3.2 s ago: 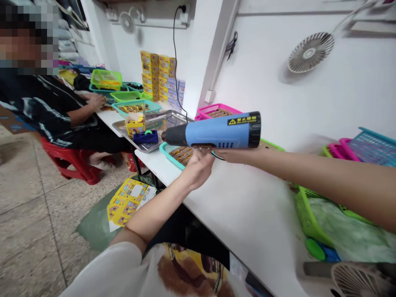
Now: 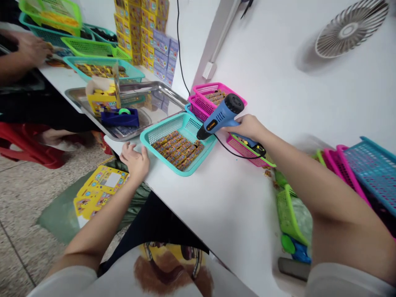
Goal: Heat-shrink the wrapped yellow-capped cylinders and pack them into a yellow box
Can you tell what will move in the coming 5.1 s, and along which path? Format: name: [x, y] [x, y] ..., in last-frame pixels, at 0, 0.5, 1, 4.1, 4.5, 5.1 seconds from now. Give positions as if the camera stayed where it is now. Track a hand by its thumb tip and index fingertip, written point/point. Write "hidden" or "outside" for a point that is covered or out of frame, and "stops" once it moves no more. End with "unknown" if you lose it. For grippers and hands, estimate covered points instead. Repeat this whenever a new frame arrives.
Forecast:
blue heat gun: [222, 116] [216, 116] [220, 120] [211, 115] [201, 121] [191, 114]
left hand: [142, 149]/[135, 144] [143, 149]/[140, 145] [144, 149]/[142, 146] [113, 144]/[105, 138] [132, 183]/[125, 181] [154, 219]/[158, 208]
right hand: [221, 130]/[236, 131] [218, 130]/[231, 130] [222, 133]/[235, 133] [210, 131]/[218, 131] [200, 139]/[212, 139] [192, 131]/[206, 132]

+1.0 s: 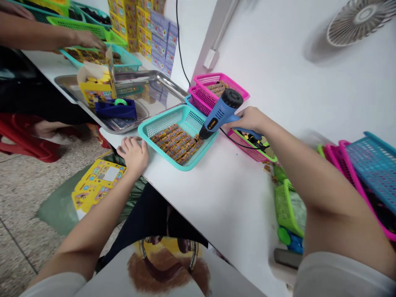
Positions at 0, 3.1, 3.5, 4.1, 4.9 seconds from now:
blue heat gun: [222, 113] [213, 107] [202, 113] [192, 105] [190, 102]
left hand: [143, 142]/[140, 140] [110, 138]/[101, 131] [130, 178]/[123, 176] [154, 212]/[157, 203] [153, 213]/[156, 203]
right hand: [223, 127]/[237, 126] [211, 124]/[220, 124] [201, 132]/[213, 133] [193, 124]/[208, 125] [189, 119]/[198, 120]

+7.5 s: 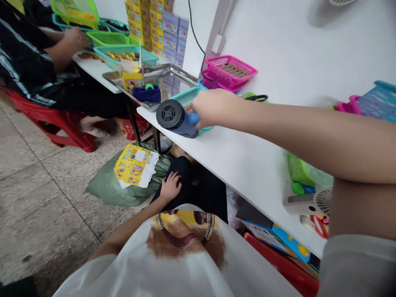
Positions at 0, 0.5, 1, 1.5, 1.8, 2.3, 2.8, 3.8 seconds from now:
blue heat gun: [178, 119] [238, 79] [240, 78] [248, 70] [235, 74] [216, 80] [212, 85] [202, 77]
left hand: [179, 183]/[183, 179] [170, 129]/[169, 125] [190, 119]/[177, 109] [187, 121]/[172, 106] [187, 124]/[172, 110] [164, 132]/[151, 127] [140, 154]/[124, 154] [147, 155]/[136, 155]
right hand: [199, 127]/[201, 117] [243, 101]/[253, 98] [241, 96]/[251, 96] [245, 93]/[259, 94] [234, 94]/[247, 95] [220, 99]/[231, 98] [217, 103]/[224, 98] [206, 92]/[215, 90]

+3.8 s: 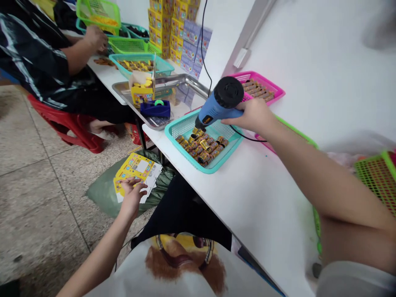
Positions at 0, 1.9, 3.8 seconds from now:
blue heat gun: [220, 102] [219, 118] [276, 116]
left hand: [145, 183]/[133, 179] [153, 170]/[134, 164] [186, 164]/[193, 164]
right hand: [223, 120]/[234, 118] [219, 139]/[228, 135] [266, 144]/[278, 139]

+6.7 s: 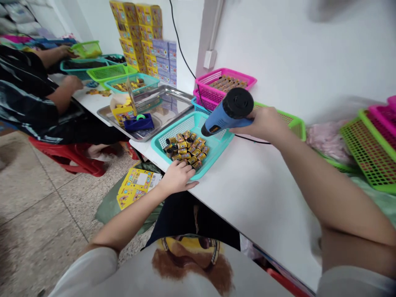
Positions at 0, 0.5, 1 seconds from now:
blue heat gun: hidden [243, 99] [229, 114]
left hand: [197, 182]/[190, 176] [193, 168]/[184, 170] [196, 180]/[189, 178]

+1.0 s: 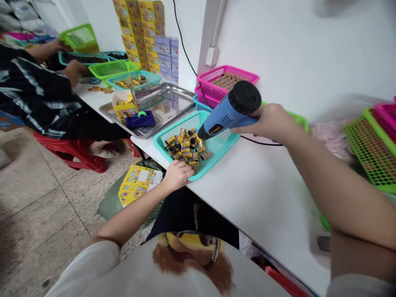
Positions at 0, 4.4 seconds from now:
blue heat gun: [230, 111] [189, 111]
teal basket of wrapped cylinders: [195, 144] [225, 183]
left hand: [196, 177]/[189, 175] [203, 200]/[191, 174]
right hand: [233, 130]/[242, 125] [199, 104]/[199, 103]

